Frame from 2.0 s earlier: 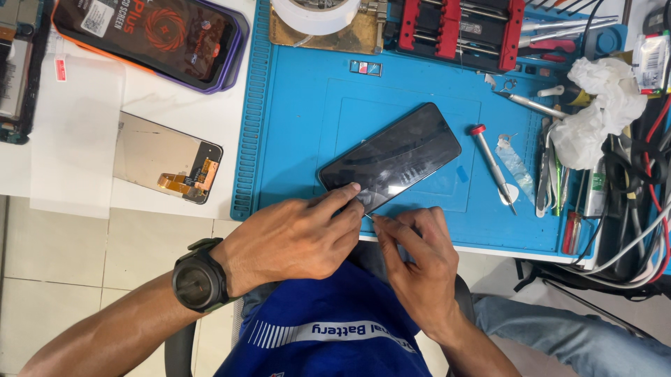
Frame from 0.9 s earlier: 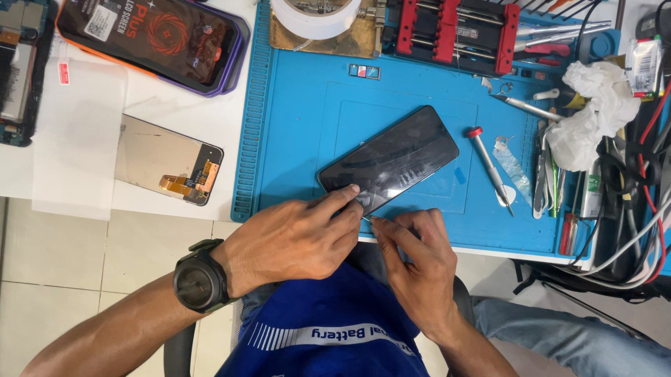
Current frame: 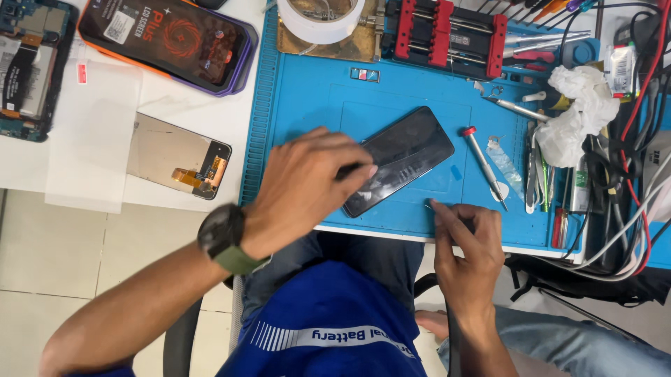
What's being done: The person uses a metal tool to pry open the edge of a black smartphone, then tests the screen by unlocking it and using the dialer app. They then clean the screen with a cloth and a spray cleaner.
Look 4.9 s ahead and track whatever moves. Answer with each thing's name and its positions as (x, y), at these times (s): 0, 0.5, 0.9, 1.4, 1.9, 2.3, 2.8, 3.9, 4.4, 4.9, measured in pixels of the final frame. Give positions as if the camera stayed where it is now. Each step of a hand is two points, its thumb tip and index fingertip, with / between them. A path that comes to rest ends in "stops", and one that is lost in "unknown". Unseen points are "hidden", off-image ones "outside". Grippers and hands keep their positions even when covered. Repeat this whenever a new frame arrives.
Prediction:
black smartphone: (391, 161) (393, 161) (393, 165) (397, 170) (329, 178) (318, 197) (358, 235) (357, 349) (357, 344) (359, 330)
thin metal pin tool: (430, 202) (436, 195) (433, 198) (448, 196) (464, 194) stops
left hand: (375, 180)/(367, 177) (373, 207)/(388, 128) (348, 230)/(397, 119) (398, 204)/(391, 139) (356, 216)/(317, 165) (351, 240)/(298, 184) (377, 271)/(347, 218) outside/(368, 268) (383, 290)/(376, 283) outside/(366, 307)
right hand: (443, 222)/(436, 208) (448, 224)/(439, 204) (450, 227)/(435, 206) (484, 206)/(481, 190) (392, 246)/(387, 227) (397, 260)/(388, 247) (399, 248)/(410, 224) (395, 329)/(392, 271) (400, 287)/(392, 280) (375, 360)/(395, 250)

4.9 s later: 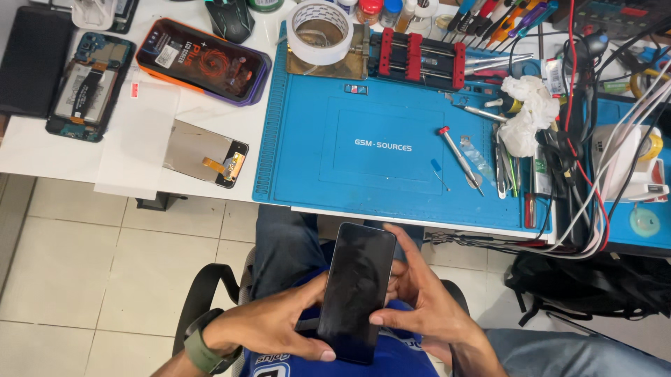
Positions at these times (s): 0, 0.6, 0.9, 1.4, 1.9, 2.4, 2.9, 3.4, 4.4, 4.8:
black smartphone: (358, 292) (353, 165) (327, 132) (324, 135) (368, 169) (378, 161) (386, 152) (388, 153) (383, 159) (383, 160)
left hand: (335, 357)/(364, 275) (317, 152)/(377, 140) (282, 134)/(344, 91) (285, 134)/(346, 91) (333, 158)/(399, 147) (338, 133)/(416, 147) (347, 128)/(421, 142) (350, 129)/(421, 139) (348, 135)/(416, 148) (348, 134)/(415, 144)
right hand: (373, 318)/(387, 229) (337, 218)/(394, 143) (341, 230)/(392, 177) (372, 200)/(385, 180) (388, 177)/(436, 146) (464, 145)/(472, 120) (463, 164)/(461, 156) (462, 176)/(460, 166) (381, 263)/(374, 232) (408, 260)/(405, 231)

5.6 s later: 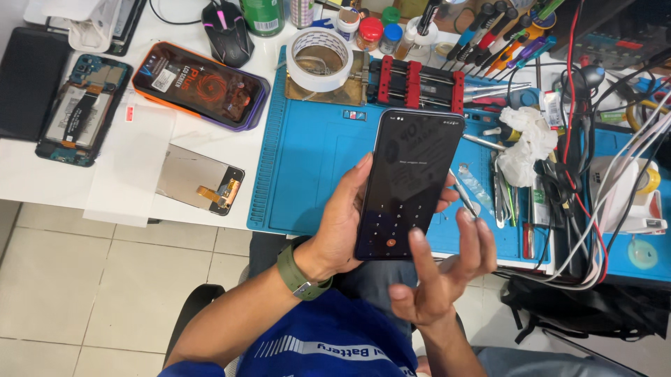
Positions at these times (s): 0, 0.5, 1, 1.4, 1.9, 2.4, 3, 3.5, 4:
black smartphone: (407, 185) (403, 193) (406, 195) (397, 190) (393, 189) (389, 189) (385, 190) (381, 187) (379, 186)
left hand: (372, 162)/(442, 172) (364, 169)/(435, 176) (365, 173)/(429, 178) (356, 165)/(430, 170) (351, 164)/(425, 171) (349, 164)/(422, 167) (345, 165)/(419, 167) (342, 162)/(413, 162) (338, 162)/(409, 166)
right hand: (405, 295)/(415, 239) (385, 278)/(394, 225) (370, 279)/(380, 234) (399, 269)/(406, 235) (375, 276)/(379, 240) (388, 278)/(393, 245) (394, 279)/(397, 246) (377, 300)/(378, 270) (395, 297)/(395, 270)

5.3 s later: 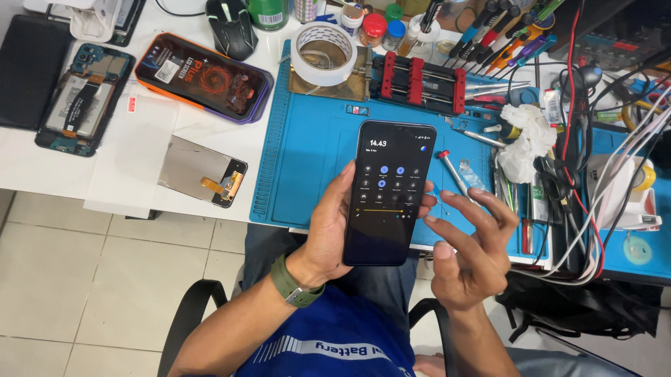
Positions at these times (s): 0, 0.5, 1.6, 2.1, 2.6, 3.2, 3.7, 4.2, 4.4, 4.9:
left hand: (352, 170)/(418, 172) (356, 175)/(405, 172) (352, 173)/(411, 176) (346, 174)/(400, 170) (345, 173)/(409, 174) (346, 175)/(409, 175) (349, 179)/(405, 174) (342, 176)/(408, 175) stops
right hand: (443, 250)/(429, 227) (375, 265)/(378, 214) (374, 260)/(374, 227) (380, 257)/(381, 225) (404, 253)/(412, 215) (400, 283)/(393, 233) (409, 256)/(423, 207) (450, 216)/(446, 197) (447, 214)/(444, 197) (446, 209)/(440, 198)

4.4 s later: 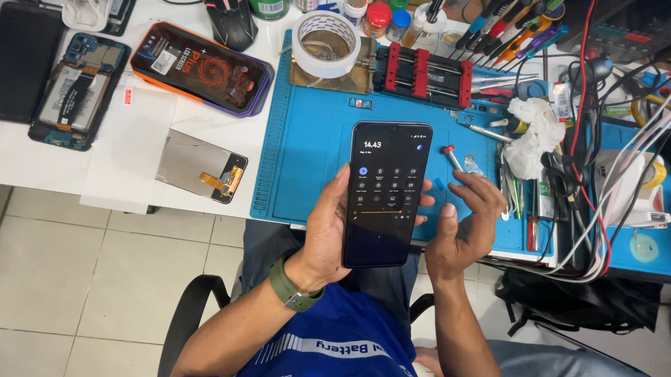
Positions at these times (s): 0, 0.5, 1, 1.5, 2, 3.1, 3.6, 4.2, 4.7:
left hand: (347, 172)/(415, 169) (351, 168)/(417, 167) (353, 164)/(419, 166) (354, 165)/(421, 168) (355, 164)/(421, 167) (353, 164)/(418, 161) (354, 170)/(413, 166) (347, 172)/(404, 163) (339, 182)/(394, 165)
right hand: (454, 211)/(451, 194) (452, 206)/(446, 194) (452, 203)/(446, 195) (450, 200)/(445, 194) (449, 199)/(443, 193) (452, 226)/(456, 180) (392, 258)/(383, 176) (395, 257)/(390, 197) (373, 247)/(385, 193)

